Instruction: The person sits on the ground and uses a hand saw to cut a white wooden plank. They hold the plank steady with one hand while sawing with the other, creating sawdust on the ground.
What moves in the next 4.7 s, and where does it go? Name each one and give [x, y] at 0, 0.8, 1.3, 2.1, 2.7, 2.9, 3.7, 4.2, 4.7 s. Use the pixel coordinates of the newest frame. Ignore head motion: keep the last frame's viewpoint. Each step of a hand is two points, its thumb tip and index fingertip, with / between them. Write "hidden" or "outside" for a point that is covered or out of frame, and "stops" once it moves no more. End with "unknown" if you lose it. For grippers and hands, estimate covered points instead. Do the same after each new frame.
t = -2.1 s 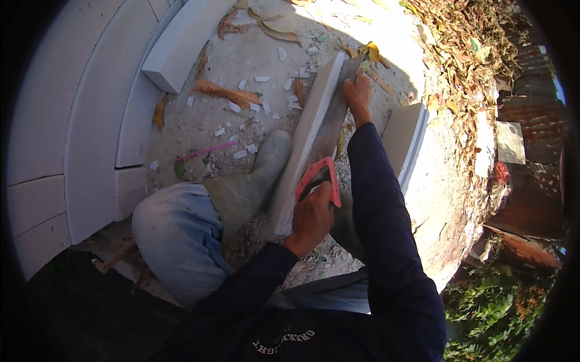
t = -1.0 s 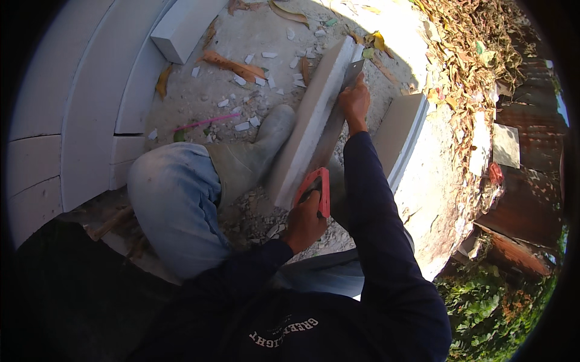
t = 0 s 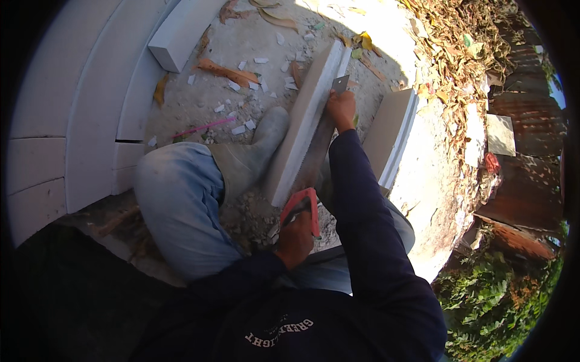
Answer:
left hand: [308, 228]/[308, 220] [319, 242]/[317, 232] [307, 248]/[306, 237] [309, 244]/[309, 234] [302, 239]/[302, 230] [301, 236]/[300, 226] [308, 237]/[305, 232] [308, 235]/[309, 215] [309, 233]/[309, 211]
right hand: [332, 94]/[338, 98] [337, 96]/[343, 100] [330, 104]/[332, 111] [334, 102]/[338, 106] [329, 102]/[333, 104] [329, 97]/[337, 101] [324, 93]/[327, 93] [335, 96]/[341, 99] [330, 101]/[335, 103]

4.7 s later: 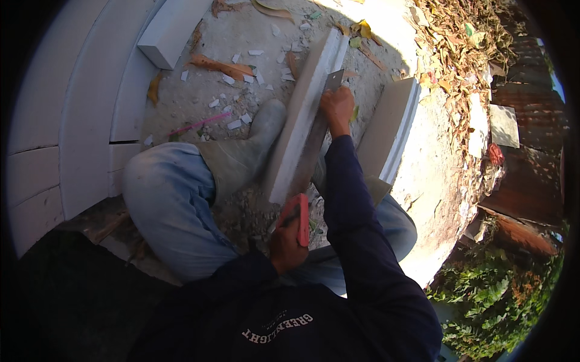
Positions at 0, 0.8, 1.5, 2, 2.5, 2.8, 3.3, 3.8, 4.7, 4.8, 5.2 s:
hand saw with red handle: [308, 160] [312, 155] [308, 156] [309, 155] [300, 172] [298, 167] [287, 176] [286, 178] [319, 123] [317, 125] [293, 207]
left hand: [307, 230]/[307, 208] [312, 236]/[309, 227] [310, 228]/[309, 214] [304, 231]/[305, 215] [303, 242]/[301, 221] [302, 231]/[297, 211] [285, 236]/[281, 242] [285, 240]/[277, 247] [325, 185]/[319, 189] [324, 186]/[317, 192] [302, 285]/[291, 290]
right hand: [327, 92]/[332, 94] [333, 86]/[342, 95] [330, 84]/[336, 92] [338, 81]/[342, 89] [314, 123]/[323, 119] [307, 129]/[331, 109] [293, 140]/[315, 116] [292, 139]/[312, 116] [330, 76]/[344, 61] [327, 78]/[340, 63] [301, 153]/[319, 128]

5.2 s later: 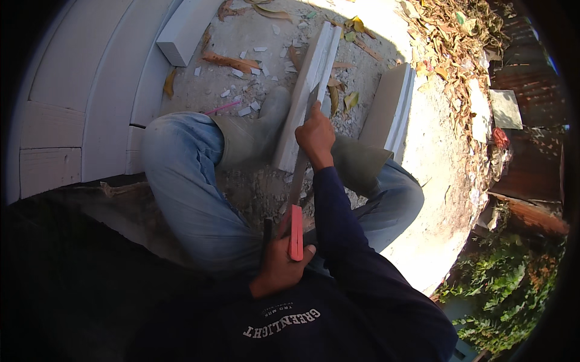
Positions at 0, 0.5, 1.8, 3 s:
hand saw with red handle: [300, 169] [295, 201] [324, 114] [326, 118]
left hand: [312, 246]/[301, 252] [316, 283]/[305, 275] [342, 178]/[335, 173] [349, 188]/[343, 179]
right hand: [306, 126]/[320, 104] [304, 144]/[314, 127] [335, 64]/[346, 51] [332, 71]/[343, 56]

